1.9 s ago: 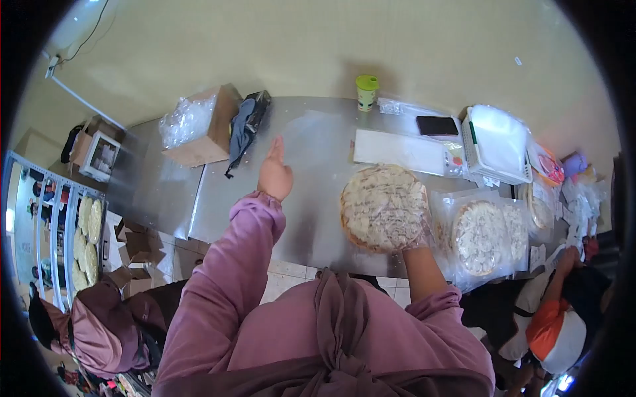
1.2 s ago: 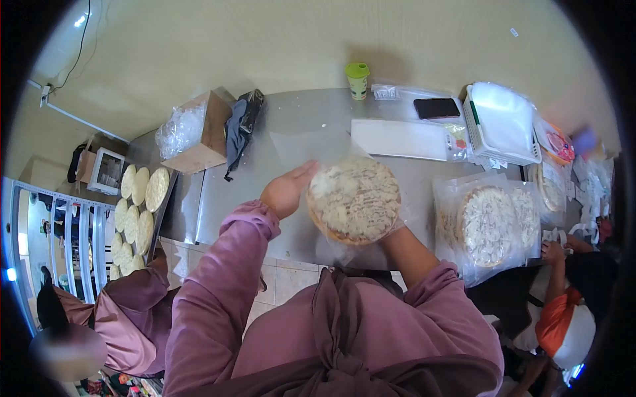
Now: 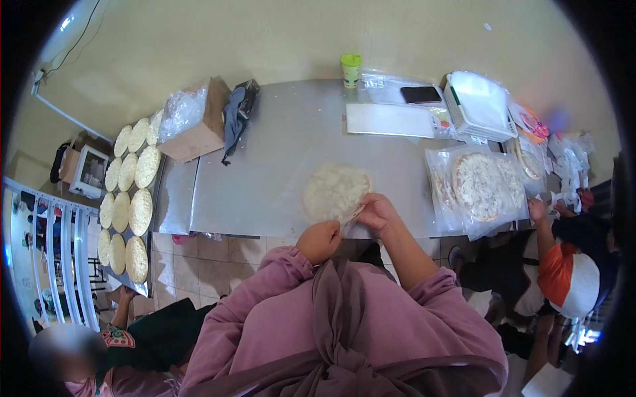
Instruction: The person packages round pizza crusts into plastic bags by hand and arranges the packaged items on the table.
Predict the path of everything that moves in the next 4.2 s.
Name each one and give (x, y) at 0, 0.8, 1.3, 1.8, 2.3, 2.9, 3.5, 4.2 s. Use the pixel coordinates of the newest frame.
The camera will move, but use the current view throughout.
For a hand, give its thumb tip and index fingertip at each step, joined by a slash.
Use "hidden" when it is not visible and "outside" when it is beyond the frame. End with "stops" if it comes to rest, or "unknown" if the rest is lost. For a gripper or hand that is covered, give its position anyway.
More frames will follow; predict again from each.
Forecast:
wrapped pizza with cheese and dark toppings: (336, 194) (467, 159) (514, 180) stops
clear plastic bag: (335, 196) (468, 160) (514, 182) stops
left hand: (339, 236)/(334, 236) (375, 227)/(369, 228) (383, 197)/(379, 198) (381, 186)/(378, 188) (354, 202)/(354, 201) (285, 248)/(287, 248) (308, 231)/(307, 230) (365, 141)/(363, 163)
right hand: (360, 200)/(348, 184) (481, 179)/(473, 170) (520, 195)/(515, 193) (516, 207)/(517, 210) (467, 120)/(469, 93) (341, 178)/(330, 160) (399, 130)/(400, 120) (330, 202)/(323, 204)

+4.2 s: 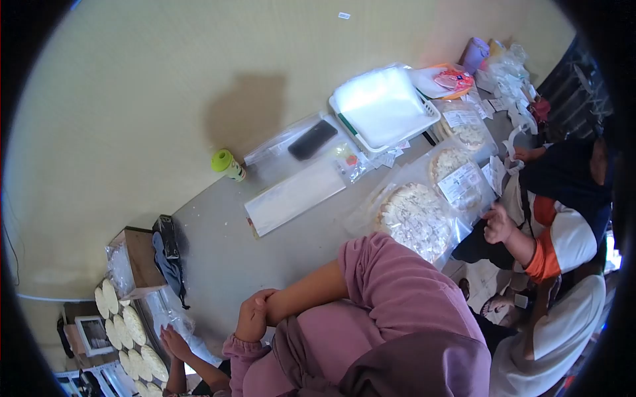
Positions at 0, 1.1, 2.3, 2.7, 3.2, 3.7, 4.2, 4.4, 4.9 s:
gray and yellow cloth pouch: (167, 266) (167, 266) (171, 267) (192, 331) (220, 343) (208, 338) (200, 332) (211, 332) (215, 316)
left hand: (259, 299)/(277, 294) (248, 354)/(237, 349) (247, 366)/(242, 360) (211, 353)/(200, 344) (215, 348)/(213, 340) (193, 364)/(197, 347) (196, 367)/(215, 361) (189, 361)/(201, 347) (183, 337)/(189, 322)
right hand: (275, 323)/(272, 322) (281, 341)/(268, 330) (166, 260)/(167, 260) (186, 326)/(180, 327) (207, 352)/(204, 351) outside (197, 366)/(213, 376) (197, 363)/(212, 368) (169, 266)/(175, 291)

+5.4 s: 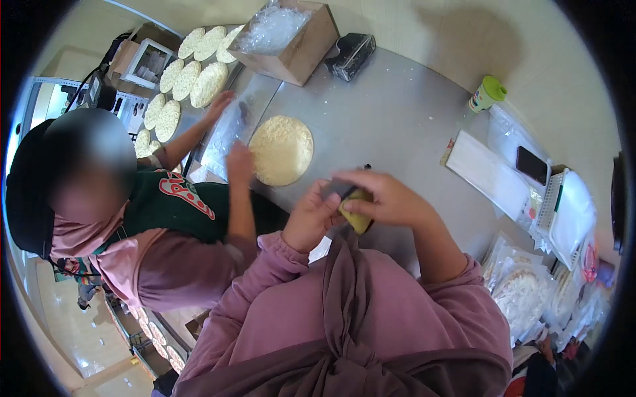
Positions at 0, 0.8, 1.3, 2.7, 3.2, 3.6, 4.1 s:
gray and yellow cloth pouch: (351, 201) (385, 56) (392, 58) stops
clear plastic bag: hidden hidden hidden (584, 232) (582, 227) (568, 250) (393, 357)
left hand: (332, 192)/(342, 183) (307, 231)/(309, 223) (310, 237)/(316, 228) (400, 245)/(401, 239) (405, 249)/(405, 241) (402, 256)/(405, 243) (364, 297)/(387, 288)
right hand: (350, 200)/(339, 169) (369, 80)/(372, 43) (437, 172)/(445, 165) (556, 226)/(557, 222) (562, 222)/(559, 224) (548, 255)/(543, 254) (431, 358)/(427, 356)

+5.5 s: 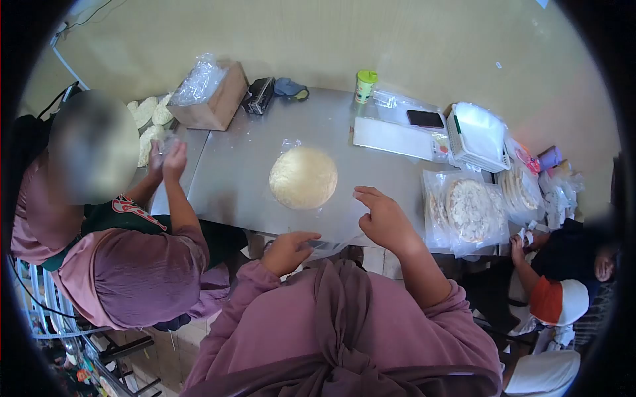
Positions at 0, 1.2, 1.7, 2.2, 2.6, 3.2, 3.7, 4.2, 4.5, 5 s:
clear plastic bag: (333, 236) (279, 240) (286, 245) (280, 239) (319, 174) (366, 157) (387, 168) (386, 198) (397, 203) (381, 208)
wrapped plain cheese pizza crust: (303, 178) (296, 173) (323, 183) (365, 192) (377, 206) hidden hidden (372, 200) (378, 198) (364, 201)
left hand: (304, 248)/(318, 234) (253, 294)/(250, 261) (250, 287)/(257, 253) (232, 268)/(233, 231) (261, 191)/(264, 150) (338, 167)/(352, 143) (339, 188)/(359, 177) (334, 207)/(331, 207) (352, 231)/(347, 231) (343, 226)/(338, 226)
right hand: (371, 215)/(359, 196) (310, 170)/(308, 172) (346, 175)/(335, 172) (395, 180)/(375, 171) (410, 195)/(387, 184) unknown

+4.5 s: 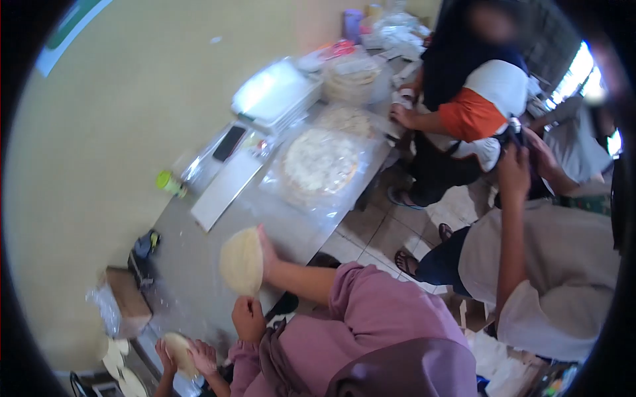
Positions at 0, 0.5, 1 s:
right hand: (261, 225)/(234, 236) (249, 277)/(239, 270) (249, 252)/(241, 251)

